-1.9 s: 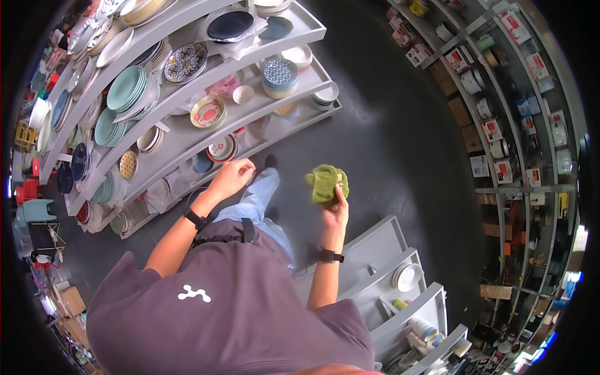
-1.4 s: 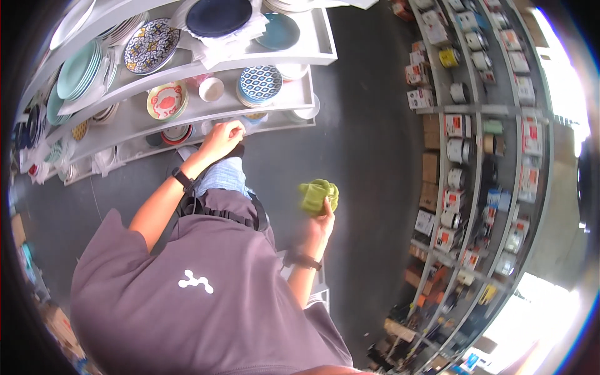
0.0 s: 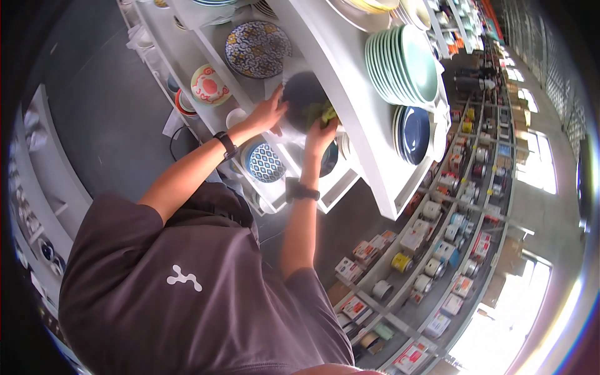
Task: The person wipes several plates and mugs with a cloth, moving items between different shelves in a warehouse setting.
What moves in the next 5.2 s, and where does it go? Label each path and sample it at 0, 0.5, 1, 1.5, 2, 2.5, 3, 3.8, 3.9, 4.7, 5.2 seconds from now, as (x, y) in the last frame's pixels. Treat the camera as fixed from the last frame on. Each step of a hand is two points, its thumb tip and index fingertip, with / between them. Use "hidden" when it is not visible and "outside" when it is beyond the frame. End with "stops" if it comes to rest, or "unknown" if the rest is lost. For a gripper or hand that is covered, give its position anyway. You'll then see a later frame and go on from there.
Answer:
green cleaning cloth: (320, 112) (319, 98) (315, 96) (312, 109) (311, 113) (296, 91) (296, 164) (313, 154) (314, 149) (323, 143) (304, 178)
left hand: (286, 107)/(279, 87) (288, 103)/(284, 80) (290, 105)/(289, 82) (288, 102)/(285, 79) (286, 101)/(285, 79) (278, 96)/(277, 79) (274, 95)/(267, 86) (235, 132)/(236, 134) (232, 133)/(233, 135) (233, 140)/(234, 142) (226, 138)/(226, 140)
right hand: (319, 114)/(329, 109) (309, 108)/(314, 102) (305, 103)/(307, 93) (301, 116)/(308, 107) (305, 122)/(314, 112) (290, 98)/(300, 92) (319, 175)/(311, 162) (331, 167)/(329, 163) (327, 160)/(326, 158) (303, 146)/(320, 140) (306, 192)/(309, 179)

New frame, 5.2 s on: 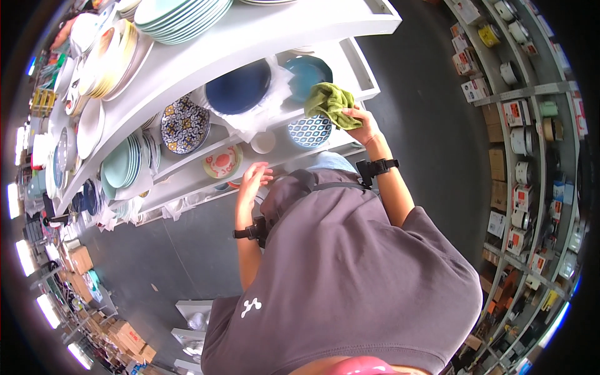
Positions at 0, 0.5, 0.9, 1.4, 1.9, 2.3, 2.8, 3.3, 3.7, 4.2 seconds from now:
green cleaning cloth: (331, 103) (349, 108) (340, 124) (336, 130) (326, 112) (330, 120) (326, 124) (322, 126) (320, 118) (376, 143)
left hand: (263, 165)/(268, 164) (286, 161)/(287, 169) (302, 174)/(304, 181) (308, 155)/(311, 152) (318, 136)/(301, 139) (323, 141)/(301, 139) (321, 140)/(300, 137) (322, 141)/(302, 137) (321, 140)/(302, 136) (316, 148)/(312, 150)
right hand: (345, 109)/(336, 98) (360, 114)/(349, 98) (352, 129)/(334, 117) (341, 132)/(330, 123) (323, 115)/(323, 102) (334, 125)/(324, 109) (334, 131)/(326, 120) (329, 130)/(323, 121) (328, 121)/(323, 113) (382, 143)/(377, 134)

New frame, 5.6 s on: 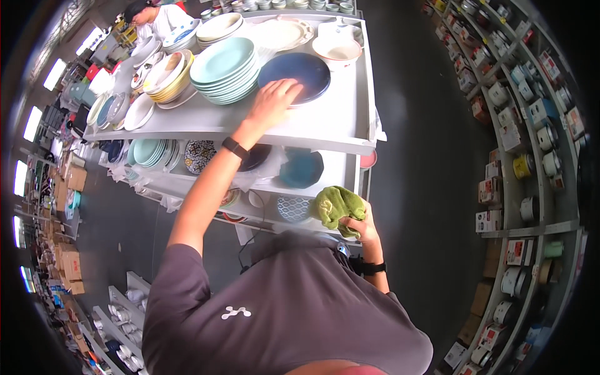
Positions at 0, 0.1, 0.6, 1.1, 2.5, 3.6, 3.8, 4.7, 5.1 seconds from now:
green cleaning cloth: (339, 207) (347, 210) (355, 207) (372, 149) (323, 88) (320, 86) (303, 96) (330, 126) (376, 217)
left hand: (292, 107)/(302, 88) (287, 106)/(299, 87) (285, 122)/(291, 102) (262, 107)/(251, 98) (283, 95)/(278, 103) (276, 91)/(276, 104) (274, 93)/(275, 106) (275, 93)/(277, 104) (268, 107)/(265, 117)
right hand: (342, 220)/(343, 201) (350, 220)/(349, 203) (356, 217)/(358, 201) (368, 160)/(377, 139) (335, 96)/(323, 82) (329, 95)/(320, 77) (316, 105)/(302, 87) (341, 130)/(329, 111) (383, 225)/(388, 198)

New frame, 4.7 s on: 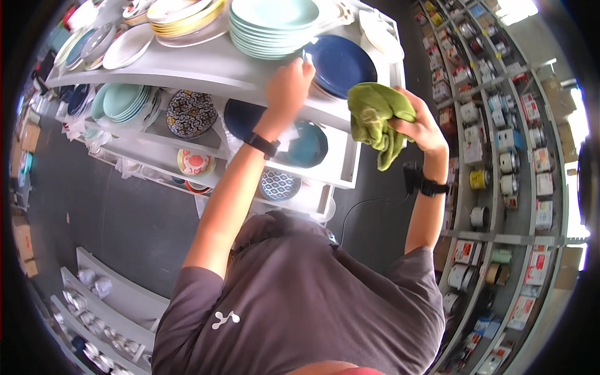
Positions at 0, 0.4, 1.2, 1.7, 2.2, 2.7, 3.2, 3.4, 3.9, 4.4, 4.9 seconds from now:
green cleaning cloth: (379, 116) (389, 206) (389, 244) (390, 273) (376, 275) (356, 303) (352, 309) (364, 300) (381, 296) (407, 268) (437, 238)
left hand: (309, 62)/(302, 74) (311, 76)/(302, 85) (346, 223)/(357, 215) (375, 271)/(377, 264) (379, 259)/(377, 256) (351, 294)/(353, 288) (354, 306)/(354, 297) (363, 303)/(360, 294) (374, 294)/(374, 289) (400, 267)/(397, 265) (435, 243)/(429, 242)
right hand: (391, 124)/(381, 102) (397, 213)/(399, 189) (409, 253)/(400, 237) (414, 285)/(406, 270) (389, 293)/(383, 275) (352, 311)/(355, 300) (350, 311)/(349, 305) (359, 304)/(357, 301) (376, 307)/(376, 298) (409, 275)/(405, 273) (439, 245)/(439, 245)

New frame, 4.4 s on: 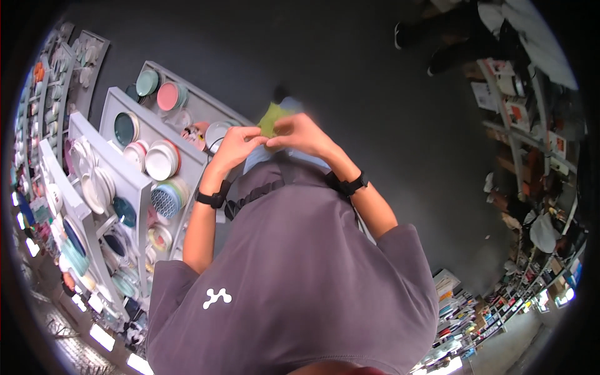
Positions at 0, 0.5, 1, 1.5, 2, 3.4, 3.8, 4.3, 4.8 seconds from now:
green cleaning cloth: (274, 122) (243, 47) (185, 15) (161, 54) (128, 89) (40, 180) (53, 207) (66, 196) (67, 202)
left hand: (262, 136)/(259, 136) (245, 58)/(245, 65) (147, 73)/(156, 68) (144, 103)/(150, 97) (129, 78)/(129, 80) (70, 193)/(69, 197) (73, 196)/(74, 199) stops
right hand: (270, 140)/(273, 135) (254, 49)/(257, 48) outside (158, 13)/(156, 21) (118, 83)/(130, 92) (31, 174)/(30, 185) (44, 206)/(44, 215) (64, 188)/(69, 199) (67, 195)/(71, 204)

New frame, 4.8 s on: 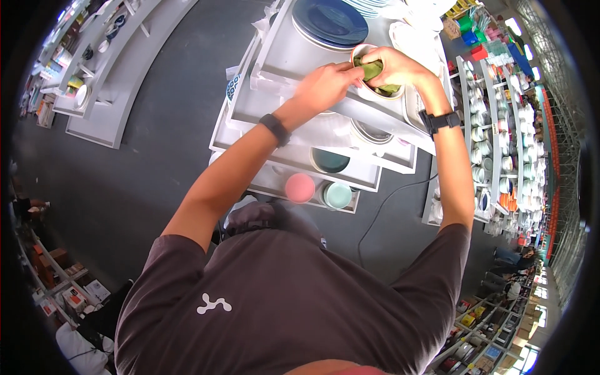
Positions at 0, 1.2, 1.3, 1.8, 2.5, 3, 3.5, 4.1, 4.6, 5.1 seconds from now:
green cleaning cloth: (374, 72) (366, 74) (369, 79) (366, 66) (452, 75) (382, 188) (337, 168) (318, 173) (326, 97) (327, 85)
left hand: (348, 83)/(357, 79) (347, 82)/(355, 78) (346, 82)/(354, 79) (346, 84)/(354, 79) (348, 81)/(355, 78) (350, 125)/(360, 120) (323, 163)/(319, 158) (310, 153)/(306, 148) (305, 78)/(310, 66) (299, 87)/(300, 74)
right hand: (374, 82)/(365, 69) (377, 82)/(370, 72) (372, 89)/(368, 81) (374, 73)/(374, 66) (491, 96)/(493, 80) (404, 190)/(402, 174) (350, 175)/(347, 172) (332, 178)/(331, 177) (361, 77)/(370, 72) (390, 63)/(396, 51)

